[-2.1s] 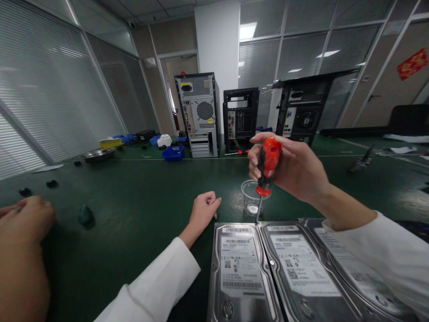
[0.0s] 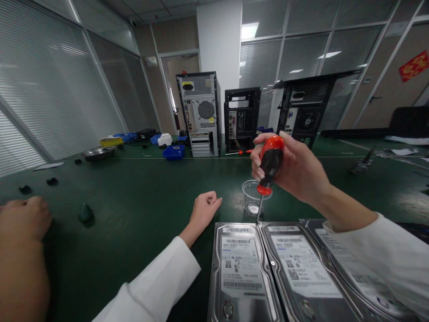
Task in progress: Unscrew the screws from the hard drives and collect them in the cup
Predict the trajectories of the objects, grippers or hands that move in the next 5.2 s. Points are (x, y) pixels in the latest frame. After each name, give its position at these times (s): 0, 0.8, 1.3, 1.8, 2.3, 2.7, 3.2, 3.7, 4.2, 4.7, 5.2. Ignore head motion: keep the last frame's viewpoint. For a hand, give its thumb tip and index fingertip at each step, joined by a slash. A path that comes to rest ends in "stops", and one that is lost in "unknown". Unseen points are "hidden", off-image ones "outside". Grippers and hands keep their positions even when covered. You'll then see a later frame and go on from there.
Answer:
right hand: (274, 138)/(258, 145) (262, 150)/(259, 148) (265, 146)/(253, 148) (271, 140)/(252, 143) (270, 139)/(251, 137) (267, 142)/(262, 147) (260, 156)/(270, 148) (258, 163)/(266, 149) (261, 154)/(271, 151) (264, 148)/(254, 147) (262, 148)/(253, 149)

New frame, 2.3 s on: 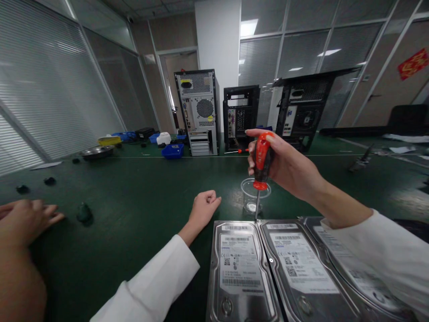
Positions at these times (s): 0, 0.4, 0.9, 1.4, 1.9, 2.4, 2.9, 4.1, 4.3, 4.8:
red and black screwdriver: (261, 170) (269, 171) (272, 173) (270, 173) (274, 175) (261, 173) (262, 173) (268, 172) stops
right hand: (268, 137)/(249, 135) (265, 140)/(260, 146) (258, 154)/(268, 146) (256, 161)/(264, 147) (259, 152)/(269, 149) (262, 146)/(252, 145) (260, 147)/(251, 148) (261, 151)/(262, 146) (260, 149)/(258, 138) (260, 157)/(264, 147)

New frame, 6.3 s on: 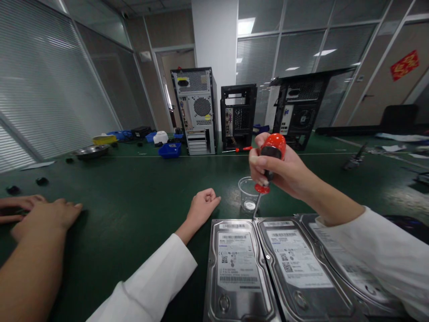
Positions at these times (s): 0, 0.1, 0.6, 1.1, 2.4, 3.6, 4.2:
clear plastic cup: (249, 193) (249, 193) (249, 194) (251, 194) (243, 195) (240, 186) (237, 185)
left hand: (222, 198)/(210, 204) (222, 198)/(210, 204) (252, 211)/(243, 181) (253, 214)/(249, 195) (245, 206)/(242, 186) (247, 202)/(240, 185) (242, 198)/(235, 185)
right hand: (252, 162)/(259, 149) (257, 157)/(256, 148) (253, 156)/(252, 149) (262, 144)/(245, 150) (277, 132)/(254, 148) (267, 137)/(251, 141) (258, 147)/(259, 141)

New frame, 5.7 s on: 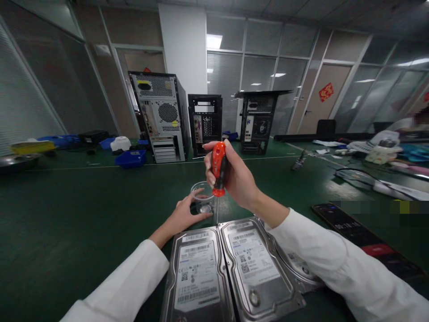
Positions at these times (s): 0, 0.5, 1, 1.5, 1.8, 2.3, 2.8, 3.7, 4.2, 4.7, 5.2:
left hand: (211, 214)/(204, 190) (211, 212)/(204, 188) (211, 214)/(204, 190) (211, 217)/(205, 191) (211, 217)/(207, 196) (212, 218)/(207, 197) (212, 218)/(208, 197) (213, 226)/(211, 202) stops
right hand: (227, 140)/(207, 150) (223, 146)/(203, 155) (219, 143)/(199, 158) (223, 144)/(205, 157) (204, 162)/(211, 157) (209, 155)/(212, 153) (213, 151)/(205, 151) (211, 154)/(216, 152) (205, 161)/(205, 153) (217, 147)/(200, 151) (219, 146)/(202, 151)

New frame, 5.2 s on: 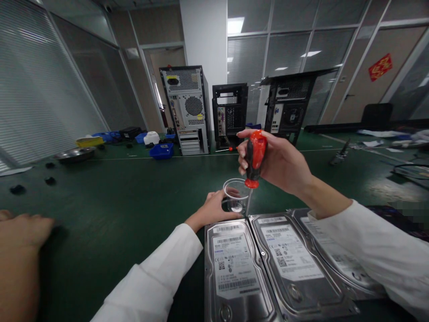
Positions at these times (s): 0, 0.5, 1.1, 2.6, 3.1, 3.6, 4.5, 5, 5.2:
red and black screwdriver: (254, 168) (259, 169) (263, 171) hidden hidden (330, 255) (326, 254) stops
clear plastic cup: (236, 195) (236, 195) (236, 195) (227, 196) (228, 196) (233, 194) stops
left hand: (241, 217)/(238, 195) (241, 217)/(238, 195) (241, 218)/(239, 195) (236, 210)/(235, 187) (235, 205)/(233, 186) (230, 197)/(232, 181) (227, 200)/(230, 183) (229, 200)/(231, 183) (231, 200)/(231, 182)
right hand: (262, 132)/(240, 138) (266, 131)/(249, 140) (249, 149)/(258, 147) unknown

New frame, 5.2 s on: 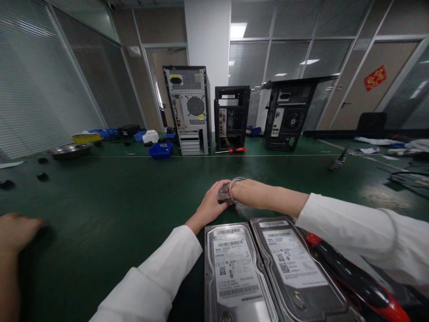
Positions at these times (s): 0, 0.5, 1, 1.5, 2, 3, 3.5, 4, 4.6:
clear plastic cup: (232, 194) (232, 192) (232, 191) (234, 190) (220, 183) stops
left hand: (232, 203)/(232, 184) (232, 203)/(232, 183) (231, 204)/(231, 184) (236, 205)/(232, 184) (219, 201)/(219, 186) (221, 200)/(220, 187) stops
right hand: (231, 203)/(230, 200) (240, 197)/(236, 202) (241, 194)/(241, 196) (241, 194)/(237, 194) (206, 224)/(203, 222) (202, 229)/(200, 229) (201, 230)/(201, 224) (204, 225)/(201, 224) (211, 229)/(204, 230)

